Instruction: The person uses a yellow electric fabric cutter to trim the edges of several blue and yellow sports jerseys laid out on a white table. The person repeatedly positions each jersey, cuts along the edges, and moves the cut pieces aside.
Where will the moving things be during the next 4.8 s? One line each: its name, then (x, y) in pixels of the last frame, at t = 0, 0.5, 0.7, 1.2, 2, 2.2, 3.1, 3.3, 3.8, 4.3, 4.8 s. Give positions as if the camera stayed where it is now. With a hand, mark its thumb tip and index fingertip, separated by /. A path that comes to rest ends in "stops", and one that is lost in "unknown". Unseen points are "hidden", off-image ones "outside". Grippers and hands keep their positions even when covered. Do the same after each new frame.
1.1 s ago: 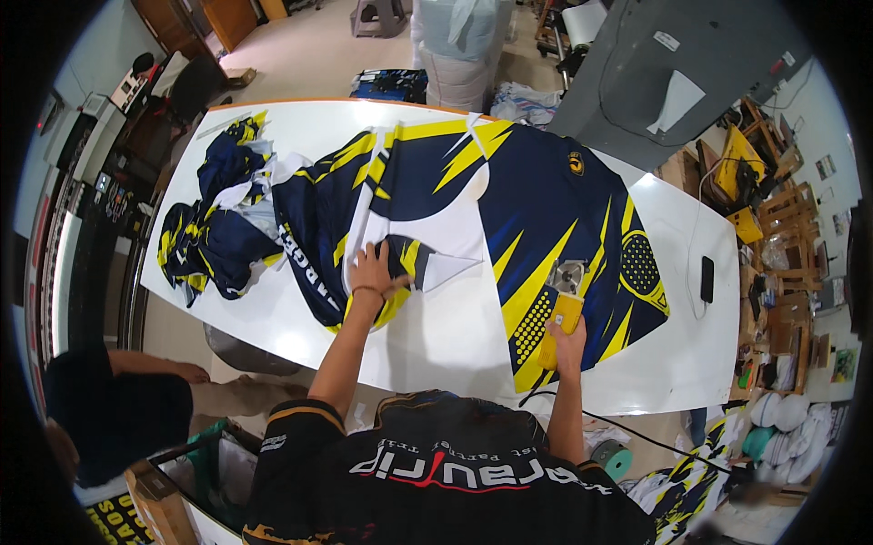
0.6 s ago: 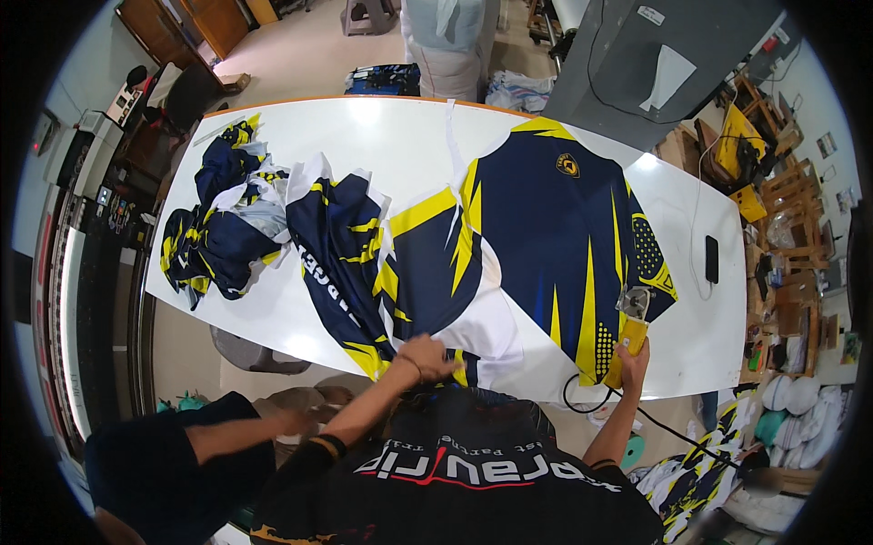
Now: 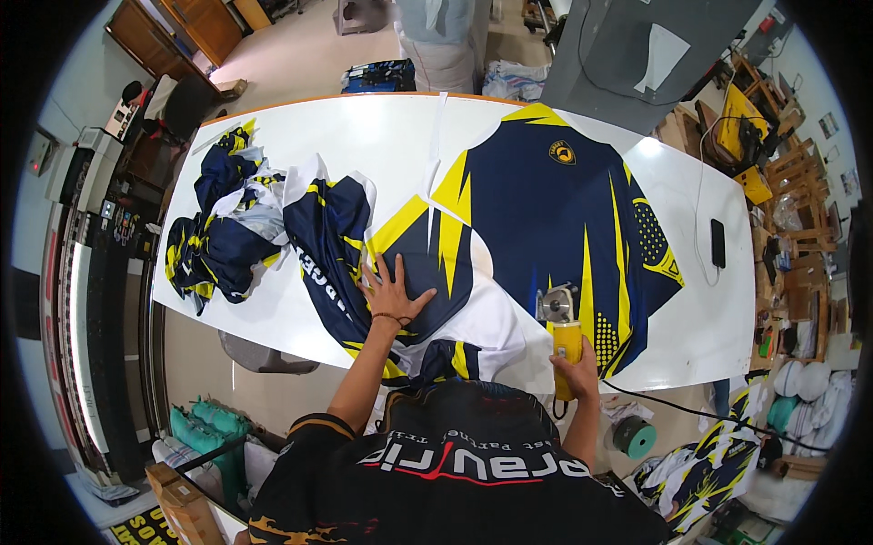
yellow electric fabric cutter: (565, 338) (543, 336) (536, 339) (501, 322) (499, 306) (502, 296) (493, 234) (484, 222) (452, 197) (505, 233) (622, 349)
navy, yellow and white fabric sheet with lettering: (382, 279) (378, 280) (378, 279) (373, 282) (372, 277) (373, 275) (371, 278) (369, 278) (369, 276) (368, 270) (358, 269)
left hand: (432, 292)/(397, 256) (492, 347)/(488, 333) (466, 330)/(460, 325) (453, 334)/(448, 328) (456, 335)/(450, 328) (455, 335)/(450, 329) (454, 339)/(448, 333) (454, 339)/(447, 334) (456, 340)/(449, 334) (426, 316)/(410, 298) (522, 273)/(506, 231)
right hand: (552, 360)/(567, 339) (538, 360)/(555, 334) (533, 362)/(553, 336) (506, 344)/(534, 321) (511, 328)/(537, 307) (517, 319)/(540, 297) (521, 264)/(527, 231) (514, 251)/(516, 218) (485, 223)/(485, 194) (518, 266)/(527, 241) (604, 364)/(611, 355)

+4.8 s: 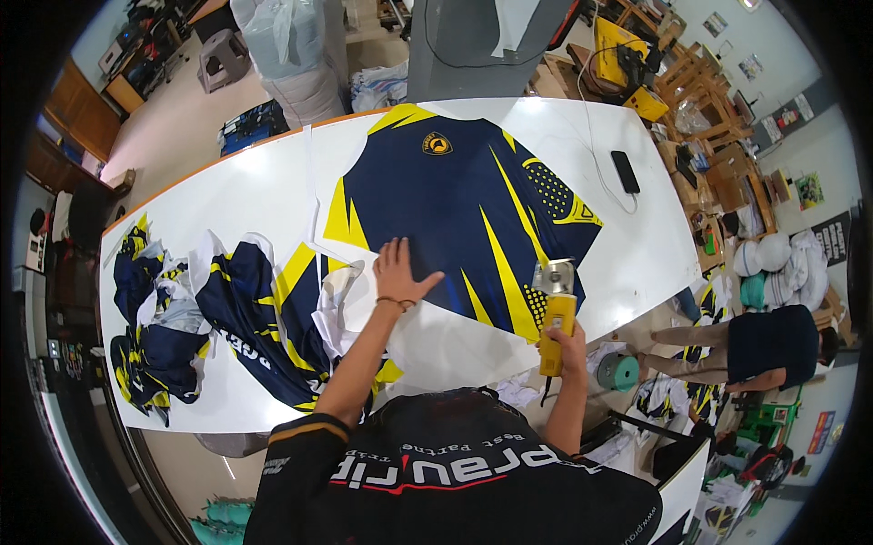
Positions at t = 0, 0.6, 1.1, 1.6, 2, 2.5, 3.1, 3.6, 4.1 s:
yellow electric fabric cutter: (558, 313) (576, 307) (539, 275) (540, 270) (545, 273) (534, 259) (543, 221) stops
navy and yellow jersey panel with crest: (457, 218) (321, 313) (76, 299) (89, 277) (88, 245) (130, 278) stops
navy, yellow and white fabric sheet with lettering: (280, 316) (280, 316) (280, 316) (280, 316) (280, 316) (280, 316) (300, 332) (328, 301) (352, 310)
left hand: (436, 275)/(406, 241) (238, 316)/(228, 284) unknown
right hand: (550, 330)/(554, 318) (573, 299)/(573, 299) (535, 268)/(536, 269) (543, 266)/(545, 265) (547, 271)/(554, 271) (540, 265)/(553, 256) (476, 277)/(472, 256) (485, 273)/(468, 274) (413, 394)/(409, 385)

